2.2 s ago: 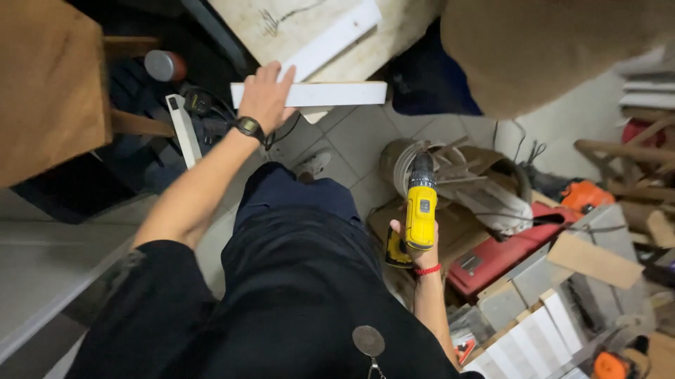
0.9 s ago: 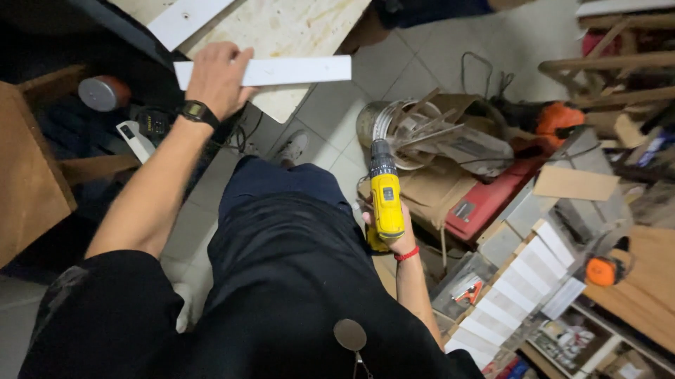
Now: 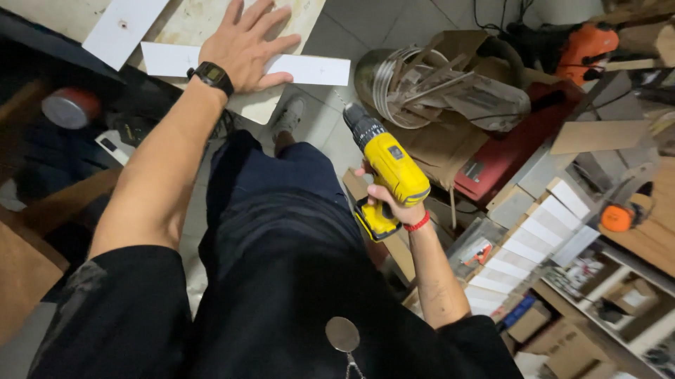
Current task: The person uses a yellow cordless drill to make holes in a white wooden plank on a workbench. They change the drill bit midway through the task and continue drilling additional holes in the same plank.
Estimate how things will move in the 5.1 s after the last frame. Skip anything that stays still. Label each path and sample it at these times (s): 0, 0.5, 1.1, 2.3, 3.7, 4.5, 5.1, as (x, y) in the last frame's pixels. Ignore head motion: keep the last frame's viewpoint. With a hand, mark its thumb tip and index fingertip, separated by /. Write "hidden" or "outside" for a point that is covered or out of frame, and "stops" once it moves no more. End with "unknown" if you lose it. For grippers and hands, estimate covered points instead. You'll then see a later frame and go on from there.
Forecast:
yellow cordless drill: (391, 164) (386, 137) (383, 132) (385, 129) (386, 129) (386, 119) (386, 119)
left hand: (292, 78)/(297, 35) (290, 77)/(299, 30) (291, 79)/(298, 33) (289, 85)/(286, 52) stops
right hand: (368, 187)/(367, 165) (363, 165)/(363, 137) (361, 161)/(360, 137) (368, 161)/(361, 134) (370, 159)/(362, 136) (369, 152)/(364, 134) (373, 153)/(365, 140)

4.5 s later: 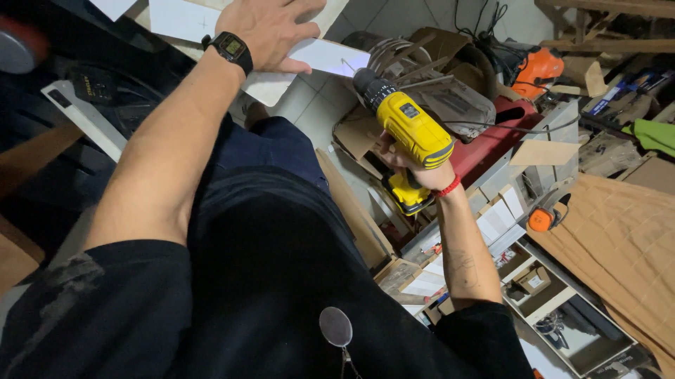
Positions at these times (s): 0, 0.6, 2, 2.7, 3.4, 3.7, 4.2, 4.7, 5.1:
yellow cordless drill: (408, 125) (408, 125) (404, 128) (406, 127) (420, 137) (411, 153) (402, 142) (403, 138) (398, 143)
white wooden plank: (262, 39) (262, 39) (262, 40) (260, 39) (251, 36) (248, 42) (241, 43) (242, 37) (242, 37)
left hand: (308, 68)/(311, 30) (309, 69)/(307, 31) (308, 68)/(305, 30) (307, 66)/(303, 30) (322, 73)/(331, 15) (326, 86)/(364, 37) (331, 84)/(365, 63) (345, 93)/(352, 61) (344, 94)/(353, 61)
right hand: (387, 154)/(382, 136) (391, 156)/(383, 141) (391, 163)/(381, 141) (389, 159)/(383, 142) (417, 165)/(396, 142) (435, 148)/(382, 156) (410, 148)/(382, 140) (393, 158)/(381, 143) (381, 165)/(382, 153)

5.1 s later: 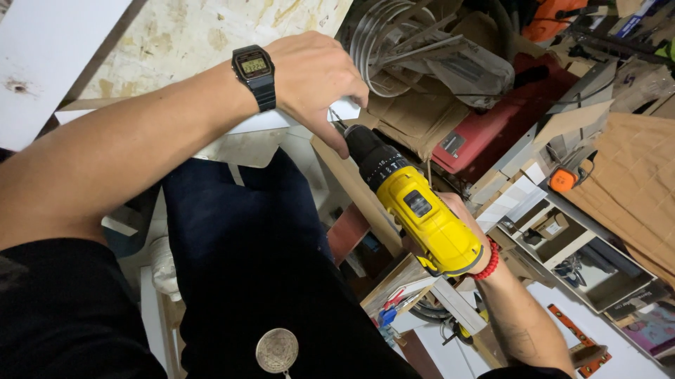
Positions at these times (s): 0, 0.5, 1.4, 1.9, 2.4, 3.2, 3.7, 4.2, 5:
left hand: (349, 161)/(352, 107) (348, 160)/(347, 109) (365, 68)/(397, 81) (368, 48)/(364, 81) (364, 35)/(365, 61) (367, 31)/(363, 53) (369, 27)/(351, 55) (367, 20)/(346, 50) (365, 14)/(344, 45)
right hand: (403, 243)/(401, 224) (409, 241)/(402, 215) (414, 239)/(403, 220) (444, 197)/(395, 217) (393, 250)/(390, 226) (402, 238)/(392, 226) (404, 243)/(394, 214) (418, 221)/(389, 215) (425, 210)/(389, 212)

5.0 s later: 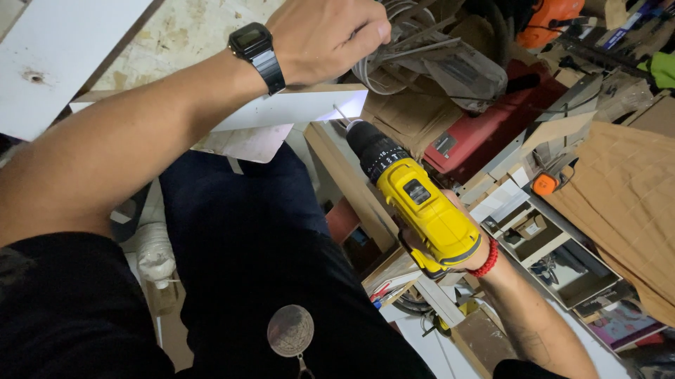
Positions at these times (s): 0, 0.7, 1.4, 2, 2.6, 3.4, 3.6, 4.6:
yellow cordless drill: (419, 202) (415, 204) (420, 203) (410, 191) (412, 187) (408, 182) (416, 178) (421, 178)
white wooden plank: (224, 109) (222, 107) (223, 111) (236, 125) (245, 119) (239, 114) stops
left hand: (383, 23)/(359, 50) (384, 22)/(347, 45) (385, 33)/(372, 38) (317, 123)/(322, 49) (272, 144)/(293, 69) (272, 141)/(300, 72) (273, 140)/(298, 68) (272, 131)/(298, 65)
right hand: (426, 212)/(391, 212) (411, 238)/(391, 212) (402, 238)/(395, 203) (389, 219)/(389, 196) (393, 219)/(388, 196) (393, 218)/(387, 193) (396, 216)/(391, 203) (396, 219)/(392, 203)

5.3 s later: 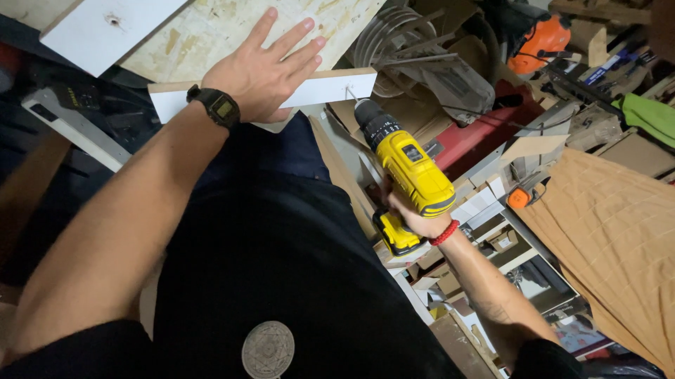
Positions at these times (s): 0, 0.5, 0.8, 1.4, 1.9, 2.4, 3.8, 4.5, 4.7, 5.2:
right hand: (388, 201)/(386, 183) (388, 200)/(385, 183) (387, 200)/(385, 181) (397, 197)/(394, 186) (402, 196)/(395, 182) (399, 194)/(392, 180) (396, 192)/(397, 169) (391, 193)/(390, 172) stops

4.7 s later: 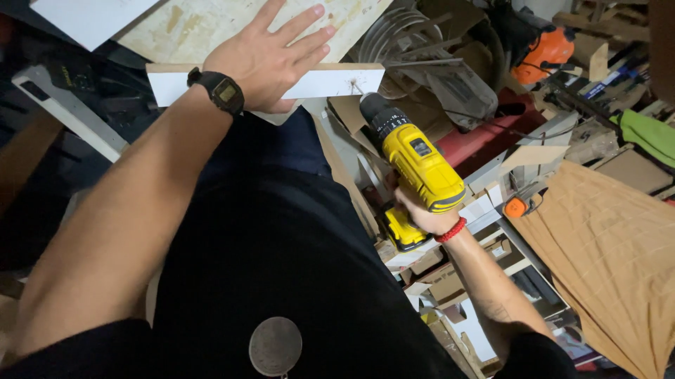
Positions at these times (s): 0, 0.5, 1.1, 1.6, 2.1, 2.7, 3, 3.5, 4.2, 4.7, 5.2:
yellow cordless drill: (418, 161) (415, 163) (443, 181) (425, 209) (421, 211) (431, 231) (417, 240) (399, 226) (369, 241) (356, 258) (326, 229)
left hand: (292, 107)/(329, 45) (293, 107)/(328, 45) (292, 104)/(328, 44) (291, 107)/(327, 49) (296, 101)/(326, 52) (346, 167)/(347, 140) (424, 223)/(435, 198) (389, 194)/(394, 179) (354, 205)/(363, 201) (324, 232)/(327, 230) (321, 169)/(312, 178)
right hand: (394, 193)/(394, 171) (393, 193)/(391, 175) (417, 212)/(406, 190) (404, 231)/(404, 198) (398, 235)/(399, 202) (395, 248)/(394, 212) (375, 229)/(374, 208) (379, 229)/(407, 200) (343, 235)/(368, 202) (334, 233)/(356, 206) (314, 222)/(326, 188)

